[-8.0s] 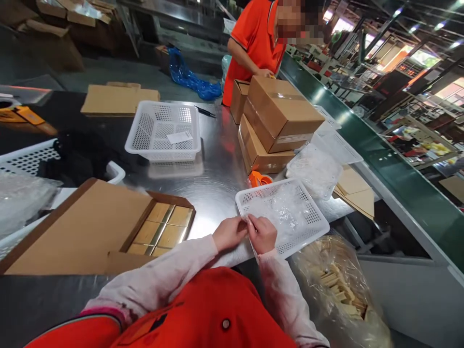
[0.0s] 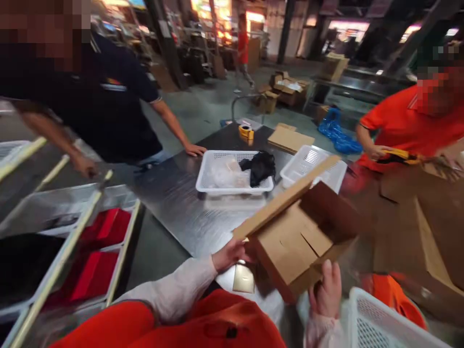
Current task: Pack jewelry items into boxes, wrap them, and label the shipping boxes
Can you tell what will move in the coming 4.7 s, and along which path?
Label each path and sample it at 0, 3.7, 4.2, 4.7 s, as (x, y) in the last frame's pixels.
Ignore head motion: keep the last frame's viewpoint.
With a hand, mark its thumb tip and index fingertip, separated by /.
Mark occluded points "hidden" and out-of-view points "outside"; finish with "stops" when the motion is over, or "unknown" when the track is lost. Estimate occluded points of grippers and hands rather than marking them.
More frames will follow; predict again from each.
open brown cardboard box: (297, 237) (304, 337) stops
small gold box: hidden (315, 307) (327, 298) (335, 318)
clear bubble wrap pouch: hidden (317, 310) (326, 316) (332, 330)
left hand: (250, 243)/(254, 235) (315, 314)/(315, 314) (334, 303)/(326, 287) (342, 344)/(330, 309)
right hand: (326, 262)/(324, 249) outside outside outside

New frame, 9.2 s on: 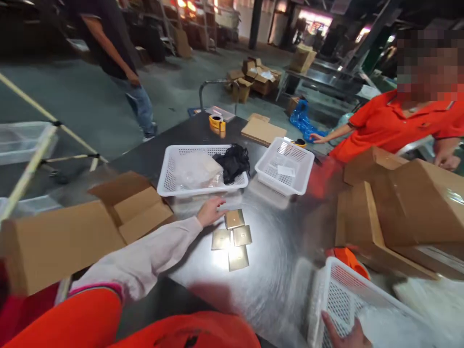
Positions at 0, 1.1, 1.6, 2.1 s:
large white perforated basket: hidden (335, 340) (339, 337) (329, 321)
small gold box: (233, 218) (304, 346) (304, 319) outside
left hand: (225, 207)/(224, 197) outside/(294, 320) (311, 320)/(302, 306) outside/(283, 330)

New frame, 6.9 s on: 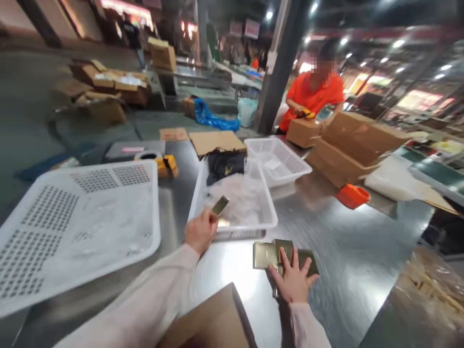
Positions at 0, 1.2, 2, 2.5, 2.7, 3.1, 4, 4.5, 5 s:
open brown cardboard box: (214, 324) (233, 330) (251, 341) stops
small gold box: (220, 206) outside outside (7, 137) outside (47, 211) (60, 212) (89, 207) (113, 202)
clear bubble wrap pouch: hidden hidden (129, 202) (21, 222) outside (7, 238) (42, 224) (101, 194) (110, 204)
left hand: (218, 223)/(214, 219) outside outside outside/(55, 141) outside/(49, 169) (23, 213)/(30, 212) (38, 212)/(53, 209) (70, 214)/(70, 210) (103, 207)/(99, 209)
right hand: (272, 269)/(284, 253) (159, 313)/(179, 293) (122, 204)/(120, 208) unknown

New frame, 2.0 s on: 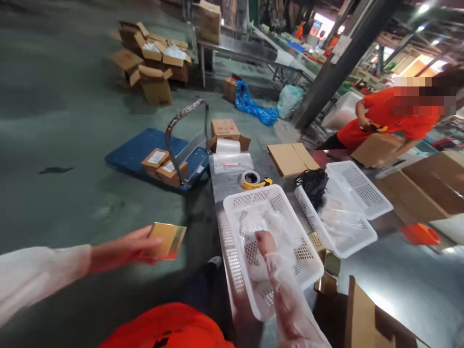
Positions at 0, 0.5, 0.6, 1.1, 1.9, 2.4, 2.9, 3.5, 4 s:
small gold box: (166, 241) (304, 249) (300, 274) (277, 271) (266, 263) (273, 255) (279, 248) (295, 246) (261, 188)
clear bubble wrap pouch: (261, 232) (270, 280) (275, 307) (267, 291) (265, 274) (277, 245) (277, 250) (291, 249) (257, 189)
left hand: (169, 235)/(175, 231) (301, 251)/(305, 238) (304, 276)/(305, 260) (260, 268)/(266, 270) (255, 262)/(259, 258) (265, 261)/(261, 256) (274, 252)/(270, 252) (287, 252)/(281, 250) (254, 198)/(255, 193)

